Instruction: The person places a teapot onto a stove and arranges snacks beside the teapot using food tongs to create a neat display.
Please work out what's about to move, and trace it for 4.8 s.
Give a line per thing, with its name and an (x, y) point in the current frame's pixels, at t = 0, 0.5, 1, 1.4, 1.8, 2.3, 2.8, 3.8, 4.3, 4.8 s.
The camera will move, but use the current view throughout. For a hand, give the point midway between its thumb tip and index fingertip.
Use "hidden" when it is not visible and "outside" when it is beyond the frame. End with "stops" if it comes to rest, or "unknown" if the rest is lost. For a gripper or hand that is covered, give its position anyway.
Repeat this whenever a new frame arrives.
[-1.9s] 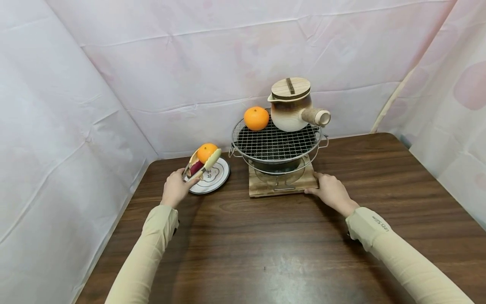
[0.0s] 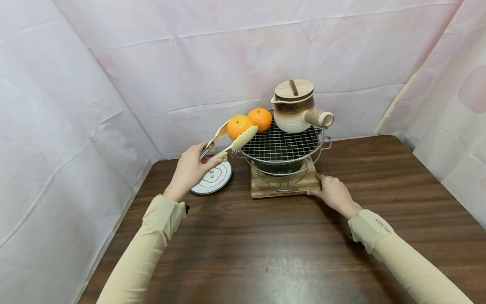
metal tongs with cream-yellow tips: (226, 149) (242, 152) (254, 153) (255, 152) (257, 153) (258, 149) (248, 143) (207, 150) (193, 160) (188, 171)
orange: (240, 127) (259, 132) (271, 133) (273, 133) stops
left hand: (215, 153) (232, 154) (243, 155) (244, 152) (244, 150) (243, 147) (236, 141) (200, 151) (185, 166) (178, 176)

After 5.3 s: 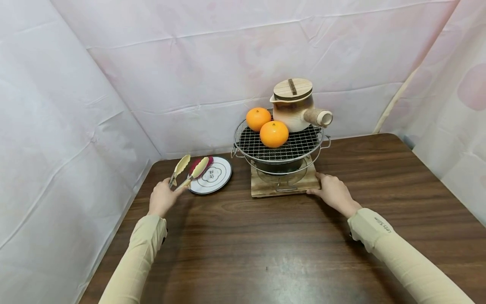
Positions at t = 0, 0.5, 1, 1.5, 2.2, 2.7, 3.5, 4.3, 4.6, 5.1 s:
metal tongs with cream-yellow tips: (188, 180) (188, 184) (189, 184) (190, 184) (191, 185) (192, 186) (190, 171) (198, 158) (207, 157) (210, 159)
purple sweet potato: (200, 165) (200, 165) (200, 165) (200, 165) (203, 166) (204, 166) (203, 143) (213, 128) (225, 130) (229, 135)
left hand: (176, 184) (177, 189) (179, 191) (181, 192) (182, 194) (182, 193) (181, 175) (190, 163) (197, 162) (200, 167)

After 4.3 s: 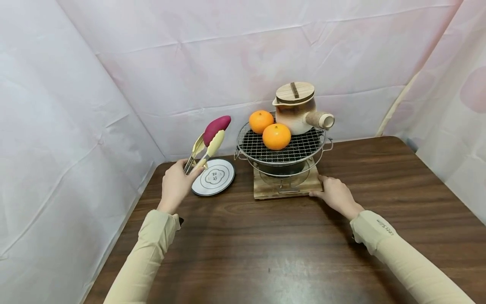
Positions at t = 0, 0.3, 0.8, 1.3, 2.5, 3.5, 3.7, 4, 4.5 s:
metal tongs with cream-yellow tips: (202, 160) (211, 159) (213, 161) (222, 157) (242, 147) (250, 156) (248, 158) (242, 158) (213, 154)
purple sweet potato: (216, 130) (227, 132) (231, 137) (239, 134) (242, 132) (253, 135) stops
left hand: (194, 165) (201, 163) (204, 169) (213, 169) (233, 151) (240, 161) (237, 166) (232, 168) (203, 162)

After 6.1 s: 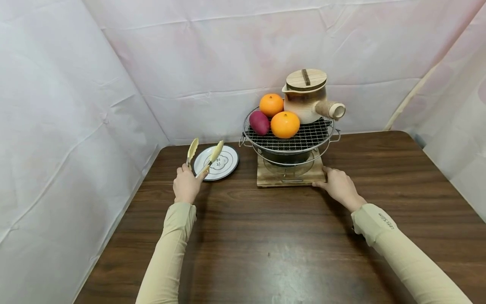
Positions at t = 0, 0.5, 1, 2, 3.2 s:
metal tongs with cream-yellow tips: (206, 167) (210, 174) (212, 178) (199, 176) hidden
left hand: (194, 170) (197, 176) (197, 180) (188, 179) unknown

